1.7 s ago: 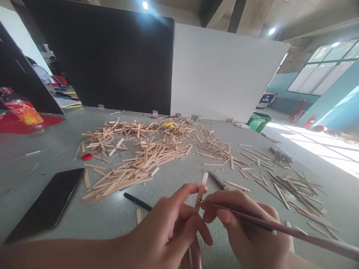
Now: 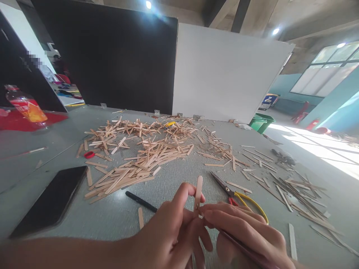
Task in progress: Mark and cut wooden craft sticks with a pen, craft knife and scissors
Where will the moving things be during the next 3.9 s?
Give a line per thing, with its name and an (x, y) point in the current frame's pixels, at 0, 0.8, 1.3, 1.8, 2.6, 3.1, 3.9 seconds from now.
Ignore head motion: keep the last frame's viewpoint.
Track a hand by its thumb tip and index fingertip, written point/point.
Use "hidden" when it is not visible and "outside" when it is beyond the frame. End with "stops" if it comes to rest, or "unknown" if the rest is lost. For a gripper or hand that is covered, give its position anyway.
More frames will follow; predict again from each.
slotted wooden craft stick: (197, 200) (197, 200) (200, 202) (195, 192) (205, 198) (202, 208) (201, 218)
red craft knife: (244, 247) (242, 245) (224, 252) (239, 240) (262, 220) (266, 221) (270, 227)
left hand: (214, 214)/(206, 208) (212, 219)/(205, 210) (216, 241)/(208, 213) (200, 207)/(202, 196) (208, 203)/(210, 203) (210, 189)/(210, 208) (208, 202)/(207, 224)
right hand: (220, 251)/(203, 216) (219, 243)/(202, 220) (217, 247)/(200, 226) unknown

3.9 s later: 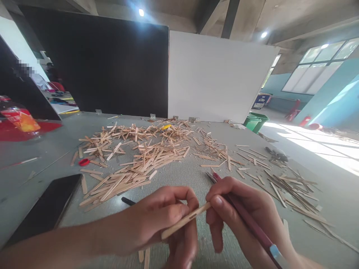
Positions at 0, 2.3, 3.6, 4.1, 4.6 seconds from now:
slotted wooden craft stick: (190, 218) (186, 182) (181, 178) (183, 183) (183, 188)
red craft knife: (250, 222) (212, 222) stops
left hand: (197, 202)/(196, 224) (186, 181)/(185, 188) (185, 178)/(182, 184) (187, 186)/(184, 187) (197, 210)/(201, 215)
right hand: (208, 195)/(210, 212) (205, 178)/(215, 191) (210, 181)/(204, 163) (203, 202)/(202, 176) (200, 223)/(208, 180)

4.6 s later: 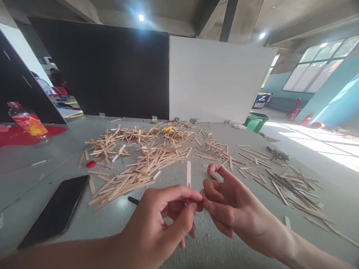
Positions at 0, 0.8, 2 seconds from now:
left hand: (202, 203)/(205, 208) (203, 218)/(206, 223) (202, 209)/(205, 209)
right hand: (205, 213)/(211, 177) (196, 210)/(213, 190) (205, 205)/(214, 186)

